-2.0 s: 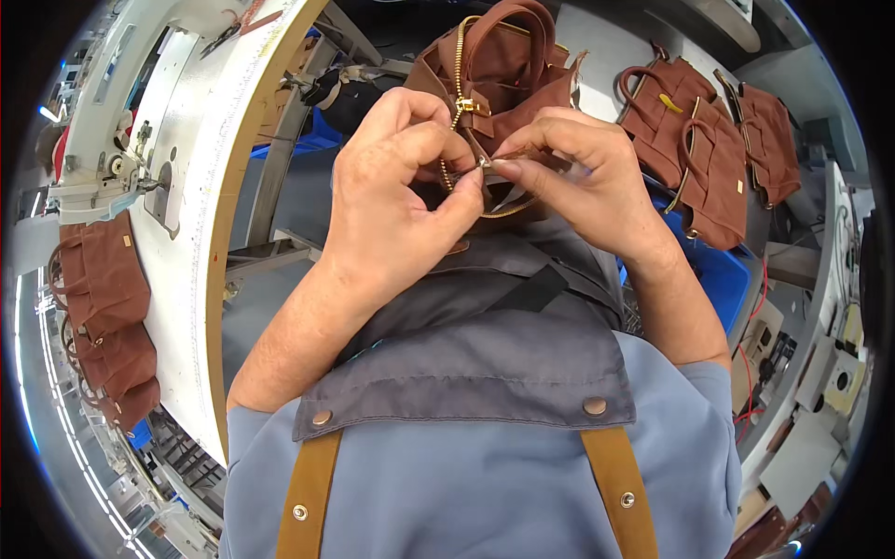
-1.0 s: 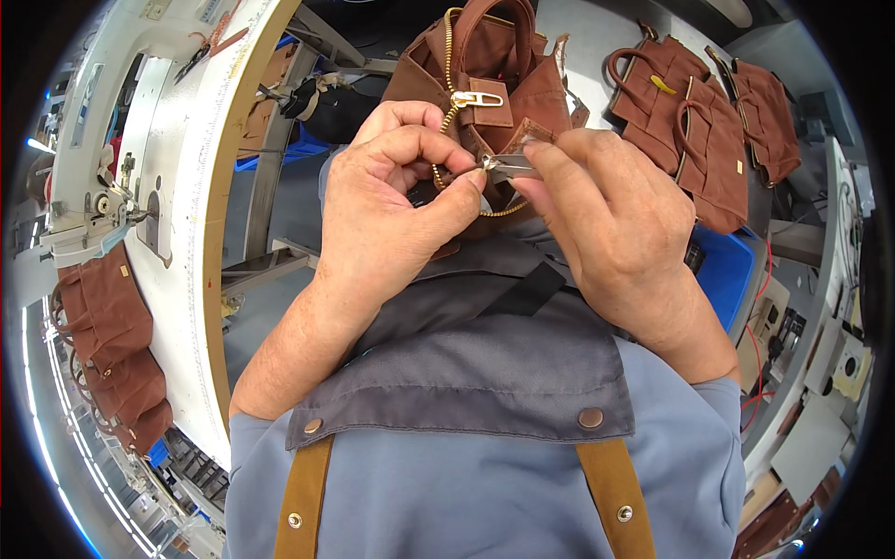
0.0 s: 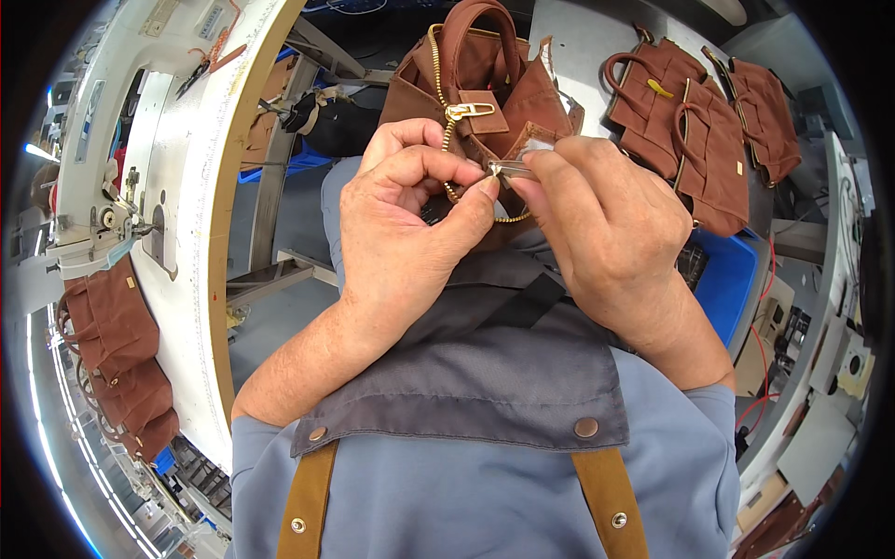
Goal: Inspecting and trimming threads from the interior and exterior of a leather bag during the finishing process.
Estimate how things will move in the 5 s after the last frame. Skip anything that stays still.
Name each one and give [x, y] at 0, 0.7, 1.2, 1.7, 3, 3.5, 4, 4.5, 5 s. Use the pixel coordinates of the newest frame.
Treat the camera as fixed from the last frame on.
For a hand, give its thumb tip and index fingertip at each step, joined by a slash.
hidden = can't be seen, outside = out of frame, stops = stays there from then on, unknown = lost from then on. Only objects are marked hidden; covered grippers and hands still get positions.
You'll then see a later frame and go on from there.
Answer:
brown handbag with gold zipper: [484, 106] [483, 108] [485, 111] [475, 117] [430, 155] [441, 164] [443, 173] [444, 165] [448, 176]
metal thread snips: [517, 169] [555, 182] [556, 182] [540, 183] [511, 187] [493, 174] [493, 173] [501, 166] [489, 194]
left hand: [480, 190]/[480, 177] [472, 188]/[460, 174] [456, 196]/[476, 157] [432, 191]/[453, 169] [430, 237]/[431, 225] [451, 237]/[462, 230] [461, 244]/[464, 234] [447, 239]/[456, 224] [461, 271]/[464, 256]
right hand: [537, 185]/[543, 157] [523, 195]/[518, 159] [525, 187]/[513, 154] [512, 195]/[496, 163] [486, 221]/[467, 199] [496, 226]/[506, 215] [498, 223]/[507, 218] [500, 222]/[503, 223] [496, 234]/[501, 231]

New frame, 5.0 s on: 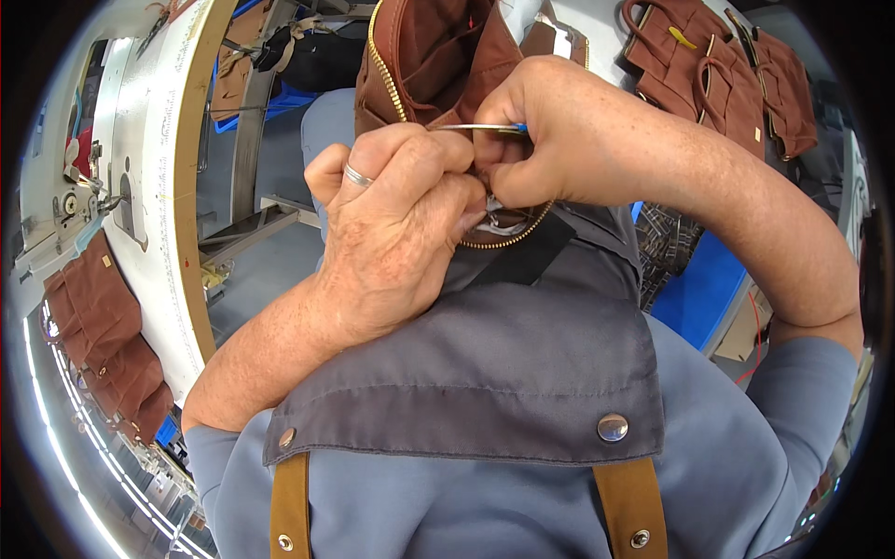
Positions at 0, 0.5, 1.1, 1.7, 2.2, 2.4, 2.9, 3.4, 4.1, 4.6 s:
brown handbag with gold zipper: [450, 106] [430, 98] [427, 105] [413, 106] [423, 117] [440, 131] [415, 99] [416, 100] [415, 99] [409, 104]
metal thread snips: [501, 129] [514, 123] [499, 185] [495, 178] [499, 206] [544, 195] [532, 137] [515, 122] [558, 201] [590, 147]
left hand: [465, 220]/[470, 203] [426, 185]/[436, 163] [413, 200]/[426, 169] [406, 217]/[422, 197] [419, 229]/[433, 220] [396, 239]/[405, 222] [375, 206]/[394, 182] [381, 195]/[400, 183] [340, 167]/[360, 127] [386, 185]/[382, 135]
right hand: [508, 177]/[513, 174] [487, 179]/[458, 157] [492, 176]/[473, 156] [480, 195]/[464, 172] [487, 182]/[478, 172] [524, 176]/[522, 171] [495, 179]/[456, 131] [497, 176]/[454, 104] [500, 169]/[515, 152] [512, 157]/[527, 128]

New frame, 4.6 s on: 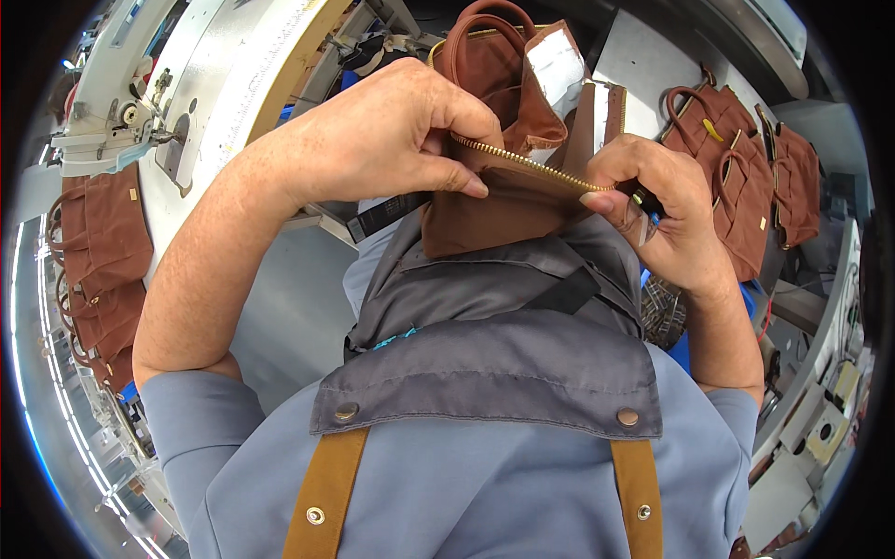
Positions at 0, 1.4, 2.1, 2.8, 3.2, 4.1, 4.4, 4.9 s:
brown handbag with gold zipper: [515, 143] [621, 180] [626, 187] [629, 149] [609, 150] [616, 154] [619, 157] [624, 162]
metal thread snips: [640, 210] [748, 176] [737, 168] [695, 170] [680, 188] [675, 172] [659, 192] [659, 190]
left hand: [475, 202]/[482, 160] [674, 150]/[659, 138] [708, 176]/[708, 151] [617, 193]/[579, 168] [589, 201]/[541, 196] [611, 209]/[593, 219] [595, 213]/[585, 223] [607, 206]/[564, 197]
right hand: [582, 205]/[599, 186] [708, 165]/[698, 164] [765, 145]/[693, 167] [693, 158]/[635, 150] [641, 195]/[620, 176] [636, 192]/[645, 171] [641, 199]/[652, 179] [617, 198]/[628, 186]

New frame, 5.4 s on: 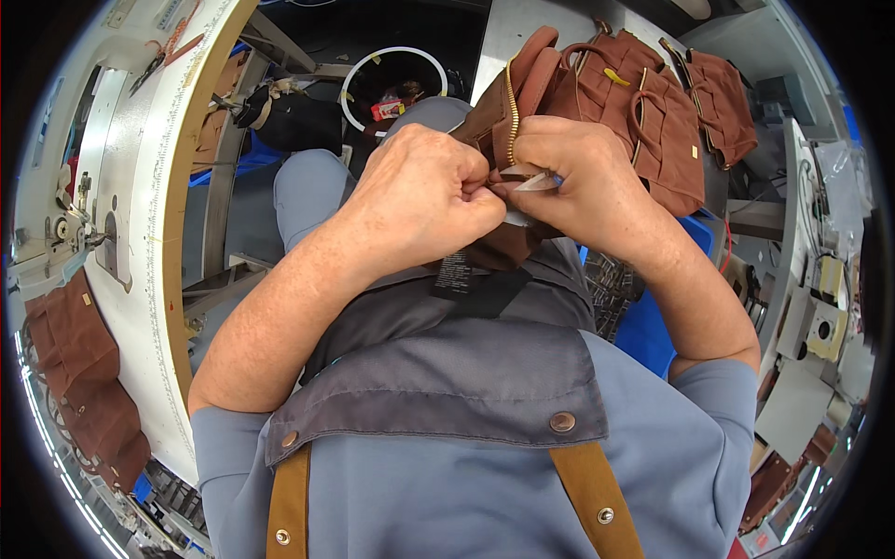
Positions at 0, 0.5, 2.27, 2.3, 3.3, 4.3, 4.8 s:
brown handbag with gold zipper: [503, 145] [508, 163] [532, 152] [531, 152] [352, 124] [347, 161] [336, 158]
metal thread snips: [534, 179] hidden [563, 152] [562, 151] [499, 173] [415, 200] [415, 190]
left hand: [471, 196]/[446, 198] [455, 221]/[436, 222] [492, 166]/[497, 153] [493, 166]/[497, 152] [369, 221]/[370, 213] [347, 217]/[347, 199] [355, 217]/[356, 183]
right hand: [516, 187]/[529, 175] [542, 198]/[528, 158] [529, 184]/[520, 161] [527, 183]/[516, 158] [464, 198]/[428, 199] [383, 223]/[376, 213] [378, 206]/[376, 172]

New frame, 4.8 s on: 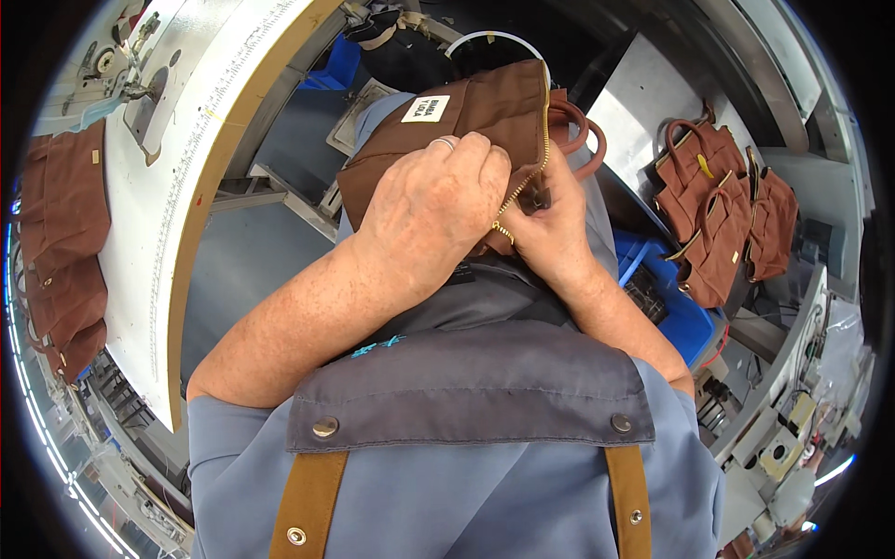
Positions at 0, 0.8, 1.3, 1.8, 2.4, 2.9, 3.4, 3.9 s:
brown handbag with gold zipper: [475, 126] [480, 145] [484, 144] [501, 131] [498, 139] [476, 140] [472, 138] [504, 122]
metal thread snips: [536, 196] [526, 213] [542, 221] [565, 215] [554, 219] [565, 220] [577, 222] [576, 219]
left hand: [473, 194]/[494, 163] [477, 194]/[494, 176] [469, 190]/[493, 165] [500, 182]/[532, 166] [499, 186]/[518, 174] [500, 190]/[519, 177] [512, 193]/[529, 180] [531, 201]/[534, 171]
right hand: [492, 192]/[504, 159] [499, 210]/[491, 202] [511, 215]/[516, 191] [525, 205]/[538, 175] [528, 212]/[529, 190] [533, 223]/[526, 198] [536, 209]/[539, 196] [547, 205]/[546, 190]

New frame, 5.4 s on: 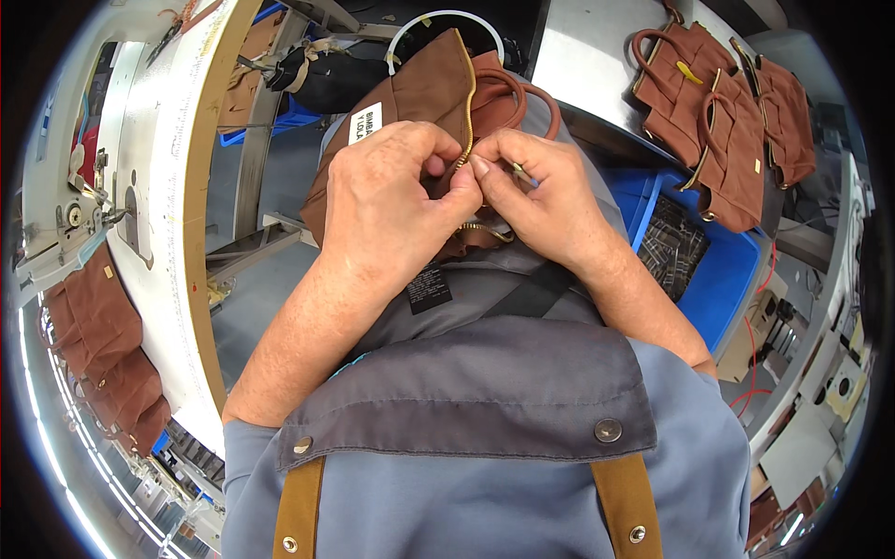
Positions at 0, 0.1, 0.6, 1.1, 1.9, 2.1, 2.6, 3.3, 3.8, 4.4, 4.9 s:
brown handbag with gold zipper: [441, 119] [439, 120] [439, 128] [438, 133] [444, 145] [439, 161] [446, 152] [434, 152] [434, 156] [442, 178] [439, 161]
metal thread snips: [520, 173] [512, 170] [532, 162] [526, 167] [525, 164] [527, 166] [515, 151] [542, 153] [503, 124] [504, 148] [531, 152]
left hand: [456, 169]/[448, 154] [452, 168]/[446, 159] [461, 165]/[453, 166] [451, 158]/[445, 163] [452, 163]/[435, 163] [427, 163]/[412, 171] [454, 171]/[439, 130] [368, 136]/[351, 140] [397, 152]/[372, 161] [449, 154]/[424, 131] [410, 153]/[367, 166]
right hand: [480, 176]/[486, 171] [477, 180]/[486, 174] [489, 169]/[493, 168] [475, 166]/[481, 161] [476, 161]/[484, 167] [485, 161]/[493, 168] [469, 163]/[495, 161] [515, 135]/[533, 149] [473, 126]/[485, 118] [473, 153]/[484, 148] [500, 158]/[529, 149]

